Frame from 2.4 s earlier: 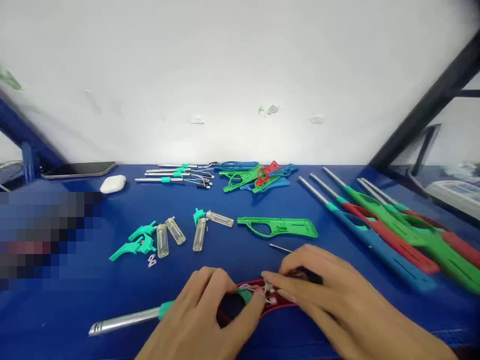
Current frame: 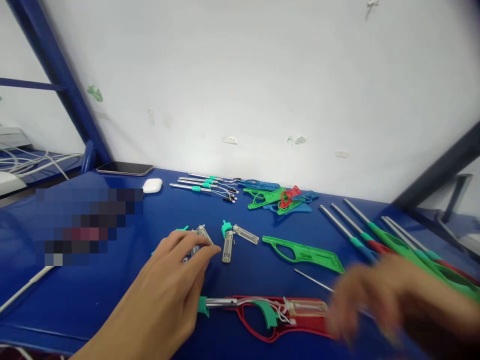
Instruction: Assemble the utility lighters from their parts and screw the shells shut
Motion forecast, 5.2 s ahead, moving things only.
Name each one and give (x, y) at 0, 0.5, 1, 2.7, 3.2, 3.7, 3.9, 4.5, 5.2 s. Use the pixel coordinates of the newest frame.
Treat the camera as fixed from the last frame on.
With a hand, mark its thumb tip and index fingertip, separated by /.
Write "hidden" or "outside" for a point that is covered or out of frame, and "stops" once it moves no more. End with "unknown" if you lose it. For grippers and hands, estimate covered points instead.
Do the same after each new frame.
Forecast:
red shell cover half: (289, 197) (289, 197) (289, 197) (294, 304) (289, 314) stops
left hand: (203, 259)/(225, 253) (187, 242)/(205, 237) (176, 239)/(193, 234) (230, 295)/(248, 280) (249, 296)/(261, 269) (228, 300)/(250, 295) (229, 305)/(252, 295) (217, 299)/(251, 292) (207, 301)/(251, 292)

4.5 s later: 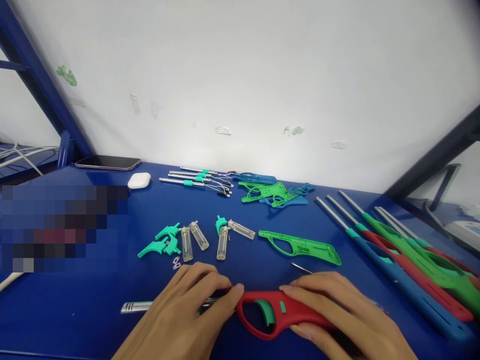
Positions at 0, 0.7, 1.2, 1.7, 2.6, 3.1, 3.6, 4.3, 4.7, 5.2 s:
red lighter body with metal nozzle: (249, 311) (249, 310) (249, 310) (249, 310) (251, 311) (258, 310) (265, 310) stops
red shell cover half: (287, 311) (287, 310) (288, 310) (287, 310) (289, 311) (313, 266) (310, 263) (300, 273) (299, 278) (298, 279)
left hand: (211, 300)/(247, 291) (200, 303)/(247, 291) (200, 302)/(246, 288) (202, 302)/(246, 292) (202, 301)/(245, 292) (238, 305)/(257, 275) (245, 311)/(266, 304) (243, 309)/(265, 297) (239, 310)/(269, 299) (242, 307)/(268, 293)
right hand: (301, 315)/(286, 291) (301, 321)/(285, 295) (303, 322)/(287, 295) (298, 318)/(283, 292) (304, 316)/(287, 292) (345, 290)/(315, 263) (343, 283)/(315, 267) (336, 291)/(309, 269) (332, 291)/(308, 273) (333, 294)/(307, 272)

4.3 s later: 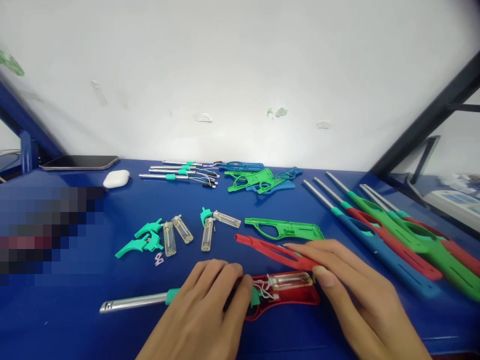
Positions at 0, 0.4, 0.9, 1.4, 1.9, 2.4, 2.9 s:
red lighter body with metal nozzle: (251, 295) (251, 295) (250, 296) (237, 298) (230, 300) stops
red shell cover half: (283, 256) (283, 260) (282, 261) (286, 277) (270, 295) stops
left hand: (225, 297)/(249, 283) (223, 298)/(253, 284) (225, 295)/(252, 278) (205, 278)/(216, 249) (205, 287)/(228, 283) (201, 290)/(223, 281) (196, 291)/(220, 284)
right hand: (315, 270)/(289, 252) (311, 270)/(288, 256) (312, 273)/(287, 255) (307, 279)/(285, 257) (293, 298)/(269, 275) (285, 302)/(264, 275) (282, 302)/(261, 274)

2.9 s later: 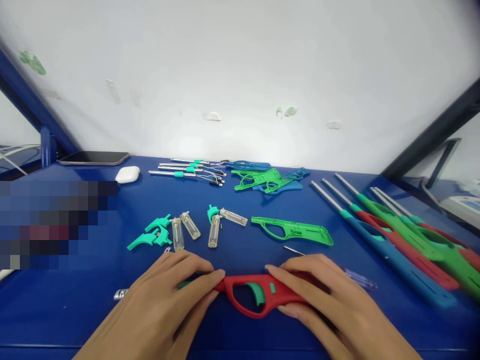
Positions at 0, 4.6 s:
left hand: (204, 285)/(227, 280) (194, 233)/(213, 237)
right hand: (289, 300)/(267, 273) (326, 272)/(318, 265)

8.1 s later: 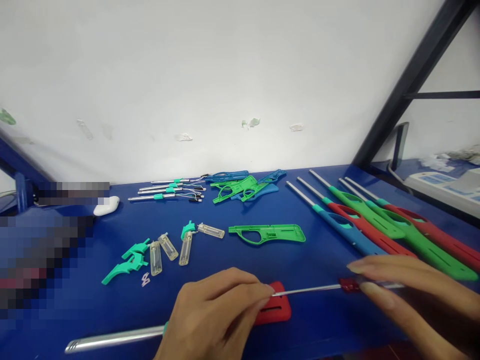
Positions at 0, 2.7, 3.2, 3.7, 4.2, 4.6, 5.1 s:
red lighter body with metal nozzle: (225, 315) (198, 316) stops
red shell cover half: (266, 306) (249, 311) (248, 311) (248, 312) (254, 309) stops
screwdriver with red and purple handle: (347, 286) (354, 298) (325, 276) (320, 269) (346, 271) (344, 275) (319, 270)
left hand: (252, 290)/(275, 297) (275, 297)/(300, 289) (281, 291)/(296, 284) (280, 292)/(298, 282) (269, 289)/(292, 256) (268, 294)/(290, 252) (272, 291)/(291, 255)
right hand: (358, 288)/(345, 274) (364, 305)/(369, 282) (333, 276)/(327, 242) (314, 267)/(318, 227) (348, 259)/(352, 238) (337, 260)/(338, 245) (308, 278)/(314, 234)

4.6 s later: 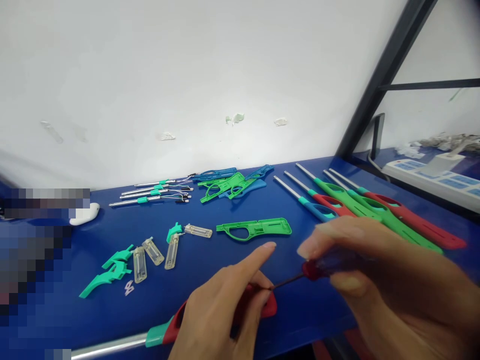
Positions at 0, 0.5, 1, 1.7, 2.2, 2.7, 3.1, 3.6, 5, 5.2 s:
red lighter body with metal nozzle: (181, 319) (182, 318) (179, 321) (176, 321) (175, 322) (175, 322) (175, 322) (173, 323) (173, 316) (171, 313)
screwdriver with red and purple handle: (312, 269) (290, 266) (278, 269) (277, 263) (272, 294) (274, 272) (271, 277) (266, 286) (268, 254) (273, 251)
left hand: (253, 291)/(271, 248) (257, 287)/(274, 251) (268, 301)/(272, 290) (272, 305)/(270, 291) (264, 308)/(267, 291) (269, 307)/(268, 293) (265, 303)/(269, 290) (267, 303)/(270, 291) (266, 308)/(256, 293) (267, 307)/(257, 290)
right hand: (309, 254)/(304, 240) (285, 273)/(280, 231) (276, 269)/(256, 251) (269, 262)/(254, 242) (269, 297)/(247, 275) (278, 269)/(254, 254) (276, 278)/(248, 259) (266, 285)/(248, 269) (270, 244)/(254, 226) (275, 237)/(261, 221)

